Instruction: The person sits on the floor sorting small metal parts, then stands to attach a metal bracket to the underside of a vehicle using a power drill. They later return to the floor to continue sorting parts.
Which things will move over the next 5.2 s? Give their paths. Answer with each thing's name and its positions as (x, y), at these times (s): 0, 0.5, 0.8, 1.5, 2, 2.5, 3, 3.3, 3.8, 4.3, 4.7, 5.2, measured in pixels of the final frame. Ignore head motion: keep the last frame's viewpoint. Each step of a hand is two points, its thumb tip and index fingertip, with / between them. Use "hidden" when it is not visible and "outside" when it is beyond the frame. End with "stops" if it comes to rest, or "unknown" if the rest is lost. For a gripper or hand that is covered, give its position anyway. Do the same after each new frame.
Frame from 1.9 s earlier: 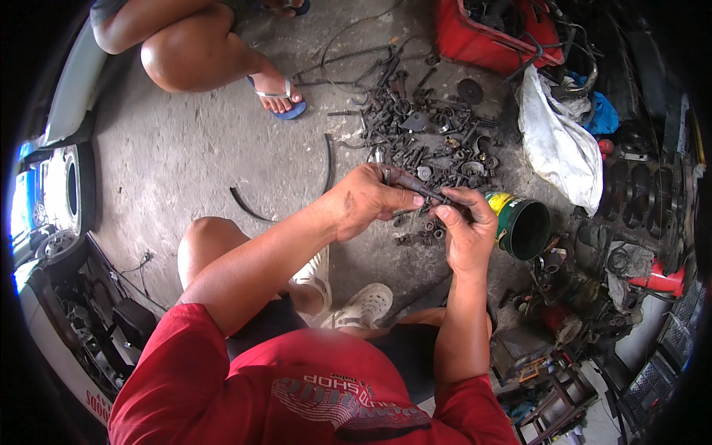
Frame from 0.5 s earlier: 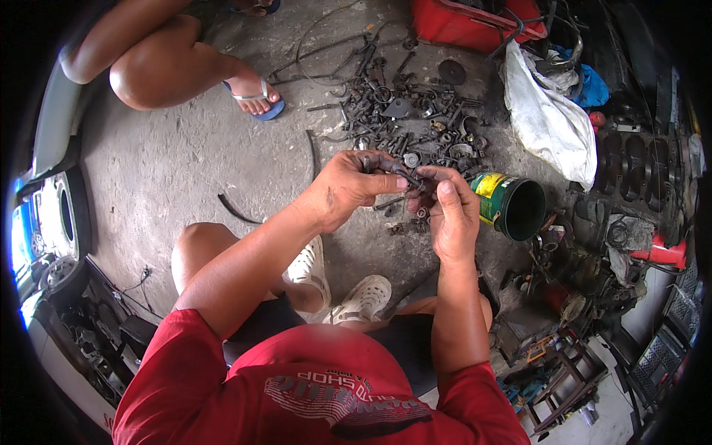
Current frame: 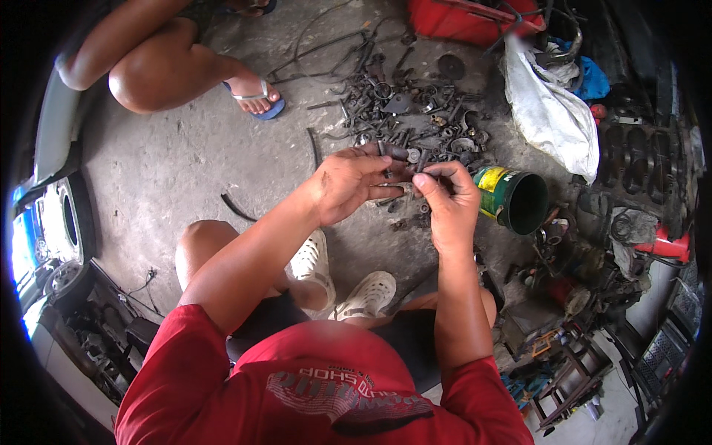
bunch of dark metal bolts: (385, 161) (395, 169) (352, 164) (354, 154) (358, 163) (341, 169) (337, 173) (337, 175) (345, 173) (331, 181) stops
left hand: (386, 159)/(402, 157) (389, 167)/(404, 165) (360, 143)/(358, 147) (365, 151)/(368, 145) (367, 169)/(368, 163) (350, 176)/(352, 169) (346, 180)/(348, 174) (345, 180)/(347, 175) (355, 179)/(357, 174) (342, 186)/(343, 181) (342, 188)/(343, 183) (349, 190)/(350, 186)
right hand: (416, 178)/(423, 176) (401, 187)/(410, 177) (379, 186)/(388, 172) (430, 185)/(454, 167) (423, 183)/(436, 165) (428, 183)/(437, 160) (432, 148)/(438, 125) (427, 164)/(441, 141) (435, 179)/(448, 165) (451, 156)/(465, 139) (448, 167)/(465, 148) (446, 150)/(462, 139)

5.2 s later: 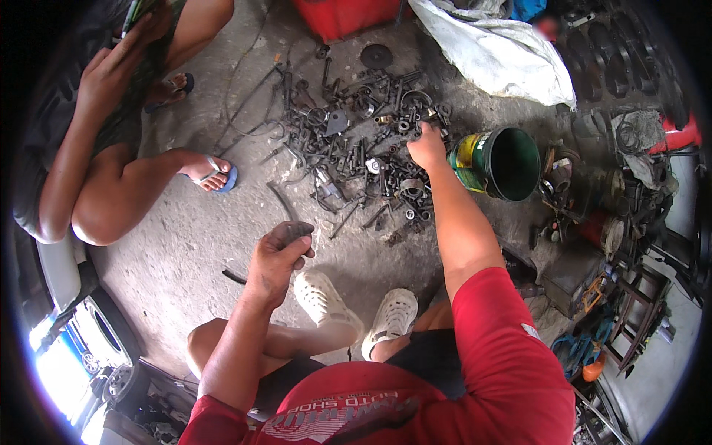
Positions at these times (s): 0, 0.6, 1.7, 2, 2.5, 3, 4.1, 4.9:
bunch of dark metal bolts: (294, 236) (306, 234) hidden hidden hidden outside outside outside
single dark metal bolt: (416, 133) (413, 139) hidden hidden outside outside outside outside
right hand: (411, 142)/(423, 122) (415, 150)/(417, 141) unknown

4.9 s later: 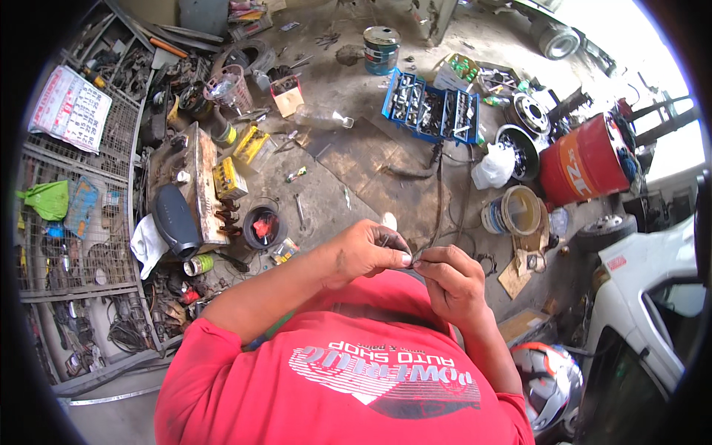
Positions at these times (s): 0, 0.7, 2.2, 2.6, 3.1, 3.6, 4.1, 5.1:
bunch of dark metal bolts: (386, 241) (303, 46) outside outside outside outside outside hidden
single dark metal bolt: (413, 264) (335, 50) outside outside outside outside outside outside
left hand: (408, 259)/(408, 260) (321, 45)/(324, 45) outside outside outside outside outside outside
right hand: (428, 267)/(423, 265) (340, 51)/(339, 47) outside outside outside outside outside outside

